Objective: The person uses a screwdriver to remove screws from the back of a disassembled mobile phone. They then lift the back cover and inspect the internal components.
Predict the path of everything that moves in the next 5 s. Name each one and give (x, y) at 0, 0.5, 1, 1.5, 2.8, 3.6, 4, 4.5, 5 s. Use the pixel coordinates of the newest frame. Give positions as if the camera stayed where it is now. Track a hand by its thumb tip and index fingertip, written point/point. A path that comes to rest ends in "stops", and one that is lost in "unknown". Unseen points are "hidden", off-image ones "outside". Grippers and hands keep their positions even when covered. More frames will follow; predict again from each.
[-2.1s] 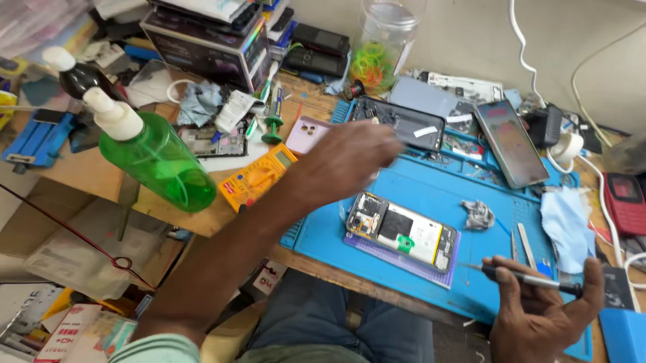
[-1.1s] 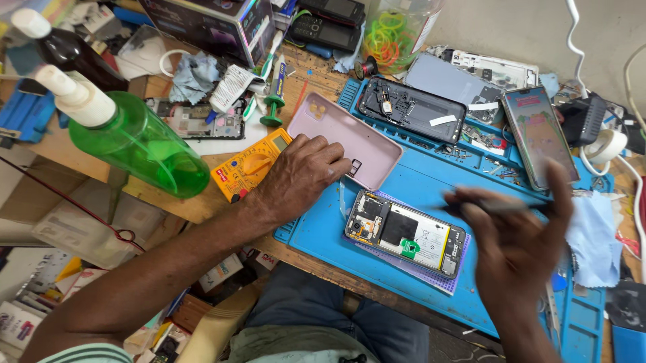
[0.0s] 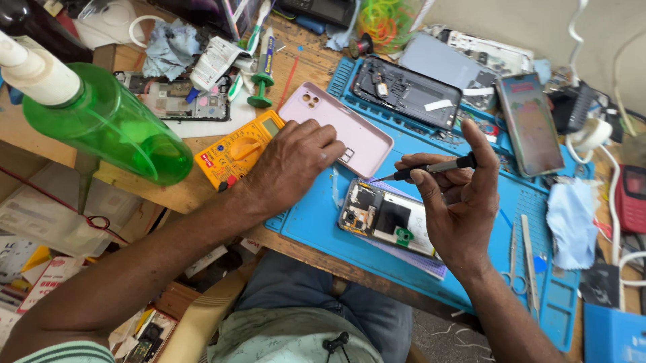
black and silver precision screwdriver: (426, 169) (516, 265) (498, 271) (497, 267) (478, 256) (464, 256) (476, 251) (474, 257) (547, 239)
smartphone with open back and JK REAL screen film: (394, 221) (398, 214) (396, 211) (395, 211) (393, 210) (392, 212) (390, 211) (391, 208) (407, 208)
left hand: (326, 157)/(332, 155) (392, 256)/(408, 235) (404, 267)/(421, 247) (402, 266)/(420, 247) (401, 271)/(423, 246) (405, 270)/(427, 246) (407, 272)/(424, 247) (407, 273)/(425, 247) (358, 237)/(377, 186)
right hand: (416, 172)/(464, 129) (508, 260)/(596, 263) (501, 273)/(579, 278) (499, 268)/(573, 270) (455, 255)/(489, 228) (457, 260)/(492, 233) (461, 259)/(504, 230) (464, 263)/(498, 239) (539, 249)/(568, 213)

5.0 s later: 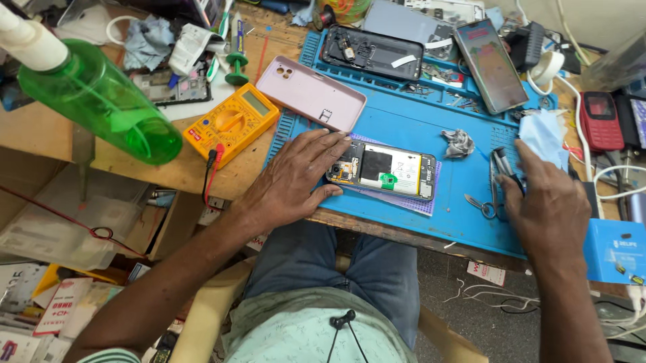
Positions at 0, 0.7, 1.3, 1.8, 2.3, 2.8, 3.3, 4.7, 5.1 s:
smartphone with open back and JK REAL screen film: (382, 168) (374, 175) (430, 129) (432, 122) (424, 120) (430, 44) (402, 61) (397, 68) (395, 62)
left hand: (336, 192)/(344, 140) (336, 192)/(341, 148) (410, 111)/(419, 87) (418, 93)/(428, 79) (414, 91)/(423, 78) outside/(466, 10) (369, 12)/(435, 25) (375, 22)/(428, 34) (358, 12)/(419, 16)
right hand: (499, 179)/(516, 140) (372, 208)/(374, 166) (444, 137)/(435, 131) (444, 137)/(478, 109) (438, 140)/(457, 112) (455, 59)/(485, 32) (419, 98)/(439, 68) (400, 98)/(435, 52) (390, 118)/(414, 68)

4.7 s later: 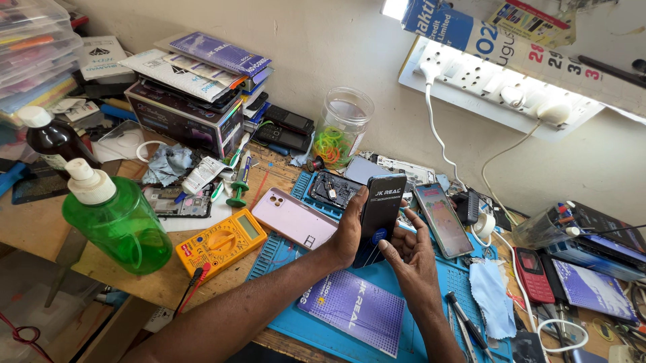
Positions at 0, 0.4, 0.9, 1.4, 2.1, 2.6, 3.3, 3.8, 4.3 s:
smartphone with open back and JK REAL screen film: (378, 220) (375, 214) (390, 212) (402, 230) (404, 239) (399, 248) (397, 257) (367, 211) (324, 252)
left hand: (361, 188)/(401, 199) (349, 177)/(394, 185) (376, 190)/(386, 184) (399, 208)/(406, 205) (406, 217)/(412, 203) (396, 199)/(403, 199) (396, 201)/(404, 197) (349, 220)/(357, 202) (288, 247)/(315, 228)
right hand: (380, 244)/(407, 210) (370, 260)/(391, 219) (383, 251)/(392, 225) (416, 232)/(425, 212) (414, 243)/(419, 226) (414, 243)/(408, 222) (412, 247)/(406, 227) (408, 231)/(394, 222) (329, 246)/(324, 233)

